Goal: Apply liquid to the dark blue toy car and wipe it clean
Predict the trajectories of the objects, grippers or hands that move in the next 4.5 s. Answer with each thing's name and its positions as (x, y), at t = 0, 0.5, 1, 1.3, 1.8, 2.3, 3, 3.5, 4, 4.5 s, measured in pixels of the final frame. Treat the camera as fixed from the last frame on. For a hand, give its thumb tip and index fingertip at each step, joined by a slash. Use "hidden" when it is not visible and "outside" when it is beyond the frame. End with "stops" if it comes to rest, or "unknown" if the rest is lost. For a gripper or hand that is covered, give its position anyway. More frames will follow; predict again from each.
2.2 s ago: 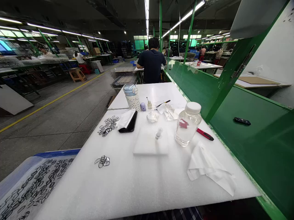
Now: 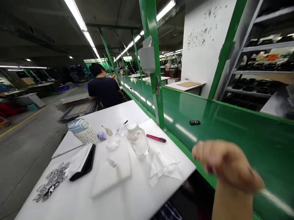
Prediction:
dark blue toy car: (195, 122) (181, 142) (164, 168) (152, 187) (152, 198) (149, 195) (147, 195) (145, 196) (143, 198) (140, 198)
clear plastic syringe: (112, 163) (112, 163) (112, 163) (112, 163) (116, 158) (125, 169) (137, 181) (136, 185) (137, 188) (133, 189)

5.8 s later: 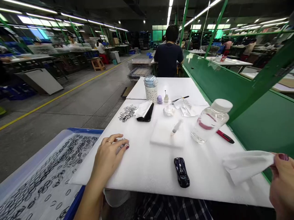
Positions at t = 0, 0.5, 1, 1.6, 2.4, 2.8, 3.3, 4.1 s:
white wiping cloth: hidden (249, 171) (260, 190) (218, 180) (184, 163) (197, 161) (198, 172) (197, 177)
small black-rimmed oval piece: (125, 145) (126, 149) (127, 152) (173, 165) (175, 165) (170, 164) hidden hidden
left hand: (127, 144)/(129, 143) (127, 152)/(128, 153) (127, 151)/(127, 152) (173, 162)/(176, 160) (173, 165)/(174, 162) (172, 165)/(171, 161) (184, 179)/(189, 173) (181, 175)/(183, 163)

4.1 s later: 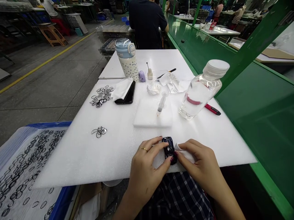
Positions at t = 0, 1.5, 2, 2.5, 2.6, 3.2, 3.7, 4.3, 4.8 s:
white wiping cloth: (184, 153) (184, 152) (187, 152) (184, 150) (184, 149) (182, 148) (183, 150) (182, 152) (190, 163)
right hand: (178, 152)/(176, 152) (178, 151)/(176, 151) (181, 150)/(179, 150) (179, 149)/(177, 148) (178, 148)/(177, 148) (179, 148)/(177, 148) (177, 149)/(177, 147) (178, 153)/(178, 148) (190, 161)/(185, 156)

